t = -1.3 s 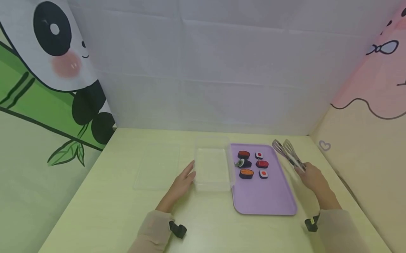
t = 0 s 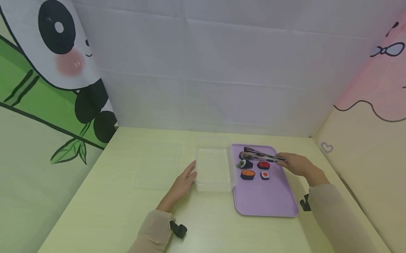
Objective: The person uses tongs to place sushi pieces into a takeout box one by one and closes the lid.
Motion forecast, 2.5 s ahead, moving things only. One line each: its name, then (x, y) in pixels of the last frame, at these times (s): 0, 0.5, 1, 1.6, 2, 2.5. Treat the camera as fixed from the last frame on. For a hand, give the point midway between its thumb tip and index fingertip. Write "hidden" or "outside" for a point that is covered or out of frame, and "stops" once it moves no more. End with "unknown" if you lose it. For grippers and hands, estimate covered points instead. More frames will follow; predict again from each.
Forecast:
metal tongs: (266, 157) (265, 150) (248, 145) (227, 149) (224, 151) (233, 147)
red-orange roe gunkan sushi: (245, 155) (244, 149) (226, 145) (208, 151) (205, 153) (205, 154)
right hand: (270, 161) (272, 154) (255, 148) (232, 150) (228, 151) (237, 149)

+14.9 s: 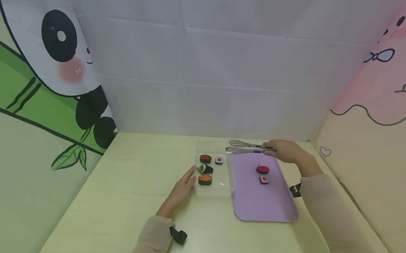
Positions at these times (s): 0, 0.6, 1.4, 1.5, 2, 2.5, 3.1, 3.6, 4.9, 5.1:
metal tongs: (252, 148) (282, 161) (282, 168) (283, 168) (276, 161) (260, 155) (244, 158) (245, 158) (288, 169) (287, 169)
dark red-topped sushi: (263, 169) (263, 169) (262, 169) (261, 169) (252, 160) (236, 155) (222, 161) (224, 166) stops
right hand: (258, 151) (287, 163) (287, 170) (287, 170) (282, 163) (267, 156) (250, 159) (251, 159) (293, 171) (292, 171)

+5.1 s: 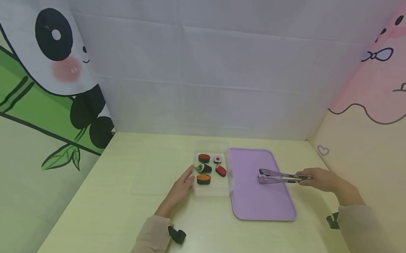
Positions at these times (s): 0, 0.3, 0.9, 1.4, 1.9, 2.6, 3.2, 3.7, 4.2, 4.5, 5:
metal tongs: (285, 177) (283, 176) (267, 164) (251, 168) (249, 168) (270, 159) (282, 159) (287, 163) (289, 166) (292, 170) (293, 173)
square maki with orange center: (262, 179) (260, 175) (241, 164) (225, 170) (212, 186) stops
right hand: (291, 180) (288, 178) (272, 167) (256, 169) (255, 169) (273, 164) (281, 166) (285, 172) (287, 176) (291, 178) (292, 180)

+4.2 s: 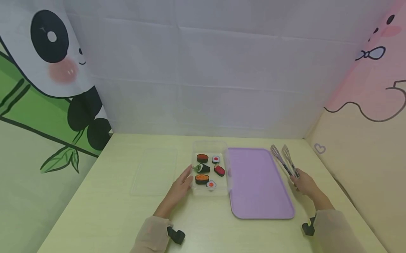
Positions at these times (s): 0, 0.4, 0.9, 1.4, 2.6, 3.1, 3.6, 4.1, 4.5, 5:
metal tongs: (287, 164) (289, 168) (290, 171) hidden (292, 176) stops
clear plastic lid: (154, 171) (154, 171) (154, 171) (154, 171) (154, 171) (154, 171) (156, 173) (156, 173) (157, 170) (174, 163)

